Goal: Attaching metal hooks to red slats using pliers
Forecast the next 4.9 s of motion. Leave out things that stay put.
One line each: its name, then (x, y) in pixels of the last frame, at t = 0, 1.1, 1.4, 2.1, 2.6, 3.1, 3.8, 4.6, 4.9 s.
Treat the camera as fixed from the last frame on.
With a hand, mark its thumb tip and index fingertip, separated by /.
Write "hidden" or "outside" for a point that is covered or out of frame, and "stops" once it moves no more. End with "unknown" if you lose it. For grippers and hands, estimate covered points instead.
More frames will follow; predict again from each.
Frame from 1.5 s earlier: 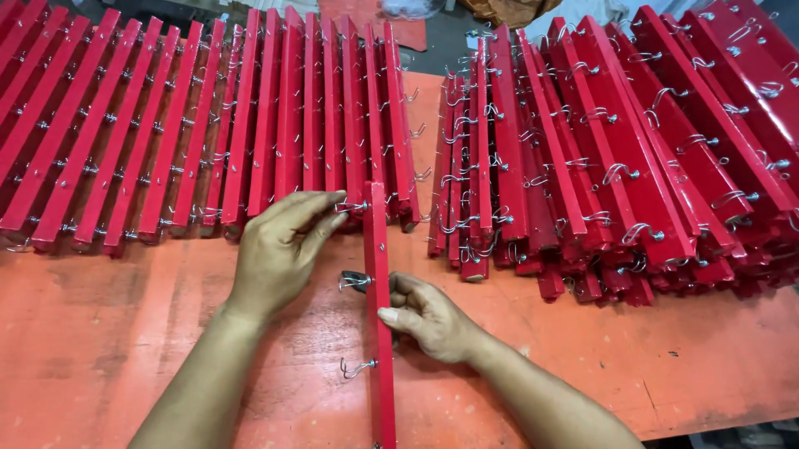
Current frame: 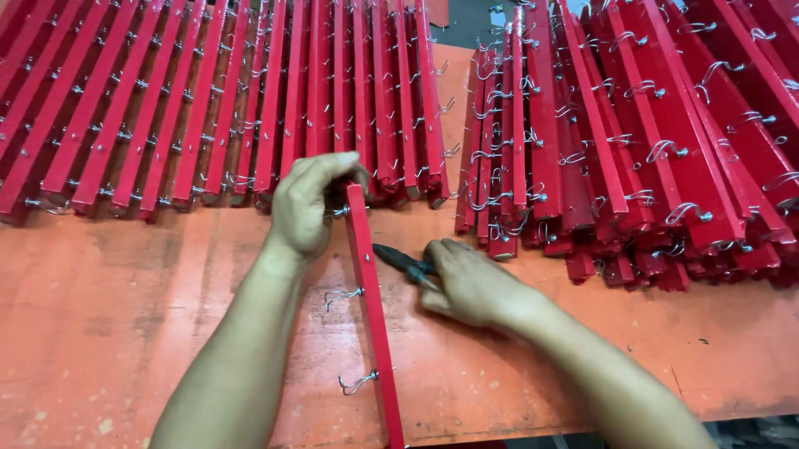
red slat with metal hooks: (378, 337) (368, 338) (367, 337) (378, 335) (393, 327) (382, 326) (392, 342) (403, 338) (404, 342)
pliers with teal and orange handles: (415, 268) (427, 231) (424, 222) (404, 268) (413, 271) (410, 272) (451, 303) (459, 299) (461, 301)
left hand: (347, 154)/(368, 177) (346, 175)/(360, 197) (342, 169)/(356, 192) (344, 154)/(367, 183) (304, 153)/(367, 160) (333, 190)/(393, 204) (375, 226)/(384, 227) (405, 240)/(405, 237) (404, 243)/(406, 241)
right hand: (420, 293)/(432, 268) (434, 232)/(419, 241) (422, 218)/(422, 239) (403, 267)/(390, 288) (392, 319)/(395, 283) (392, 322)/(393, 288) (460, 303)/(440, 314) (470, 299)/(455, 315) (472, 301)/(455, 317)

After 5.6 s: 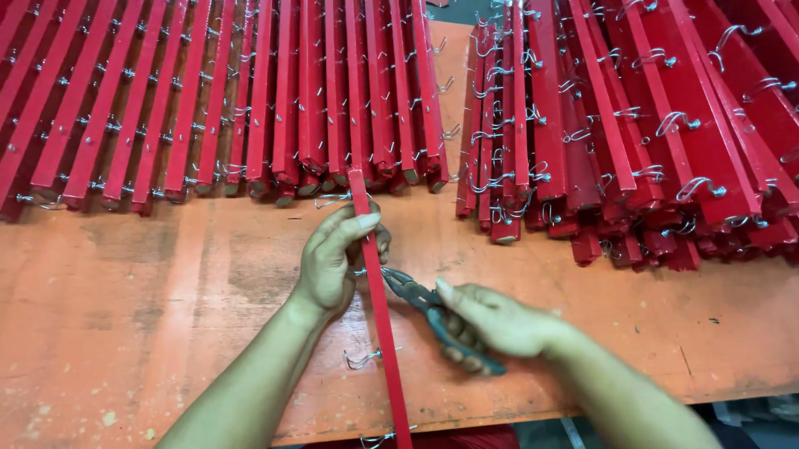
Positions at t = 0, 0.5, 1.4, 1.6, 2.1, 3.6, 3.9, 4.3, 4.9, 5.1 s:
red slat with metal hooks: (383, 329) (382, 317) (428, 226) (410, 233) (358, 248) (367, 249) (356, 244) (350, 242) (379, 245) (385, 261)
pliers with teal and orange handles: (432, 312) (419, 331) (455, 236) (439, 242) (402, 251) (455, 269) (445, 268) (409, 303) (428, 276) (437, 276)
left hand: (371, 221)/(381, 217) (326, 180)/(373, 194) (390, 244)/(395, 220) (328, 242)/(373, 172) (291, 207)/(346, 164) (391, 237)/(384, 190) (372, 226)/(366, 184) (352, 206)/(355, 181) (339, 170)/(374, 183) (335, 180)/(365, 198)
right hand: (439, 286)/(446, 341) (414, 336)/(400, 342) (420, 279)/(433, 252) (408, 294)/(424, 267) (371, 310)/(374, 261) (464, 275)/(476, 293) (444, 260)/(465, 296) (418, 283)/(406, 338) (391, 313)/(398, 261) (405, 300)/(417, 253)

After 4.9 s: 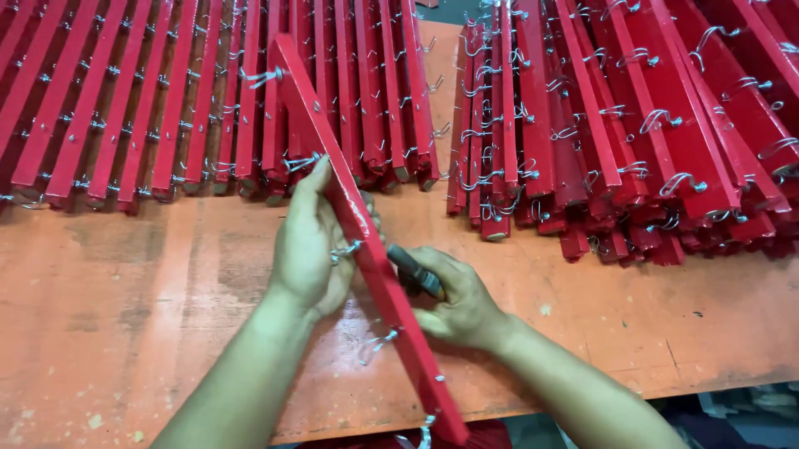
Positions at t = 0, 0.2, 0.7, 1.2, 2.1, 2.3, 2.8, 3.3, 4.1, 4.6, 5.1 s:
red slat with metal hooks: (368, 243) (375, 258) (429, 260) (510, 183) (398, 300) (396, 310) (392, 310) (393, 313) (394, 313) (391, 315) (378, 316)
pliers with teal and orange handles: (418, 273) (427, 273) (468, 231) (507, 216) (423, 264) (422, 270) (415, 264) (417, 269) (416, 268) (414, 270) (419, 260)
left hand: (328, 167)/(363, 181) (323, 177)/(354, 196) (350, 216)/(346, 215) (421, 342)/(431, 299) (350, 230)/(350, 250) (355, 242)/(344, 271) (357, 258)/(337, 269) (353, 272)/(328, 284) (342, 249)/(368, 224) (383, 271)/(386, 226) (388, 283)/(379, 225)
right hand: (382, 311)/(388, 259) (395, 297)/(407, 251) (433, 301)/(433, 245) (536, 192)/(477, 183) (392, 310)/(408, 293) (396, 317)/(397, 297) (387, 316)/(382, 277) (388, 325)/(385, 284) (392, 327)/(385, 300) (394, 333)/(381, 301) (400, 320)/(385, 269)

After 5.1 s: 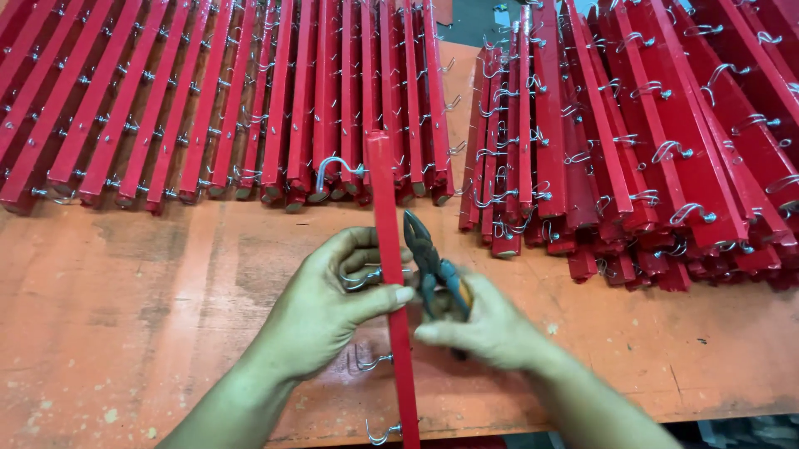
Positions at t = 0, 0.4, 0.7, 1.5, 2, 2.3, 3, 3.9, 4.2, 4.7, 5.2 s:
red slat with metal hooks: (398, 327) (393, 334) (395, 336) (385, 328) (411, 325) (418, 323) (419, 326) (411, 329) (400, 333) (406, 337) (410, 342)
pliers with teal and orange handles: (437, 274) (485, 289) (483, 302) (434, 330) (446, 314) (446, 304) (442, 304) (438, 310) (427, 312) (430, 317) (435, 324)
left hand: (409, 295)/(401, 239) (419, 307)/(402, 261) (421, 306)/(403, 265) (404, 296)/(389, 253) (427, 277)/(413, 234) (378, 215)/(372, 178) (361, 182)/(370, 156) (347, 164)/(379, 151) (395, 182)/(389, 148) (366, 172)/(394, 156) (439, 212)/(417, 164)
right hand: (418, 331)/(403, 281) (496, 312)/(490, 317) (501, 321)/(496, 335) (444, 307)/(444, 362) (448, 319)/(424, 320) (418, 353)/(409, 315) (409, 363)/(407, 305) (404, 369)/(413, 323) (391, 375)/(392, 304) (402, 382)/(405, 331) (404, 391)/(402, 330)

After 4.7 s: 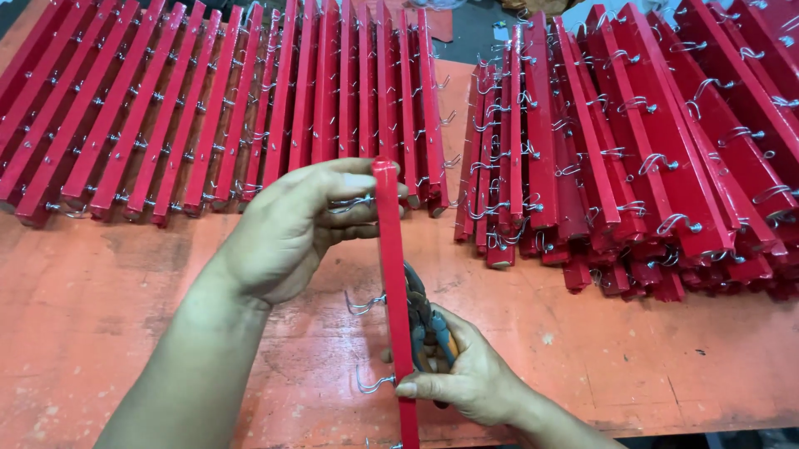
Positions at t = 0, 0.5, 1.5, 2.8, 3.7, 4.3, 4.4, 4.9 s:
red slat with metal hooks: (399, 343) (403, 348) (391, 361) (393, 344) (412, 283) (319, 221) (314, 220) (305, 220)
pliers with teal and orange handles: (424, 324) (429, 331) (478, 233) (417, 276) (434, 246) (396, 245) (395, 266) (387, 295)
left hand: (361, 185)/(388, 170) (429, 223)/(409, 177) (410, 245)/(398, 196) (393, 213)/(382, 180) (401, 221)/(415, 211) (299, 174)/(300, 176) (287, 173)/(286, 175) (279, 169)/(276, 176)
right hand: (397, 388)/(401, 338) (398, 396)/(398, 338) (501, 251)/(487, 270) (419, 279)/(405, 296) (411, 245)/(406, 238) (383, 267)/(383, 255) (389, 283)/(389, 260) (385, 319)/(384, 282)

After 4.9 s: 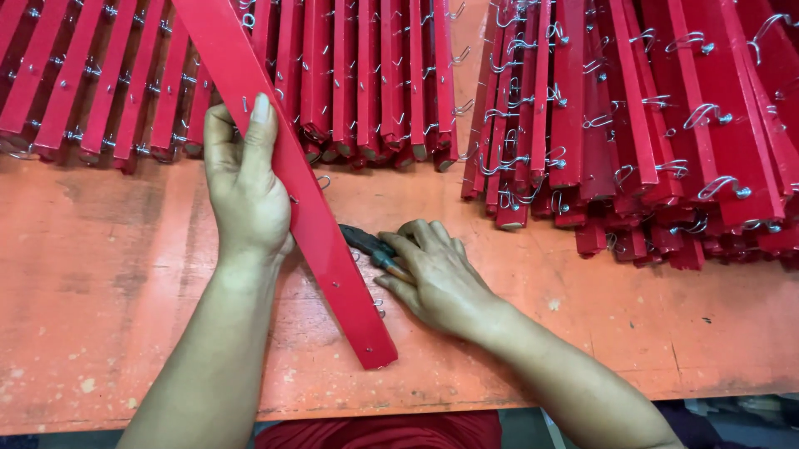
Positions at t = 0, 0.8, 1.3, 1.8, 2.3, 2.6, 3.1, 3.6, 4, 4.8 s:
red slat with metal hooks: (291, 168) (278, 172) (282, 176) (286, 185) (298, 176) (296, 175) (296, 182) (298, 195) (290, 181) (283, 179)
left hand: (257, 103)/(254, 112) (238, 109)/(230, 114) (255, 113)/(247, 116) (252, 114)/(251, 119) (273, 125)/(277, 107) (272, 127)/(275, 103) (268, 131)/(277, 115) (267, 132)/(274, 123) (262, 128)/(273, 112) (249, 127)/(257, 109)
right hand: (382, 281)/(382, 241) (369, 293)/(376, 299) (363, 296)/(379, 329) (365, 324)/(370, 320) (359, 309)/(381, 323) (364, 302)/(375, 329) (364, 317)/(384, 329) (371, 324)/(364, 316) (364, 314)/(368, 323) (365, 293)/(379, 322)

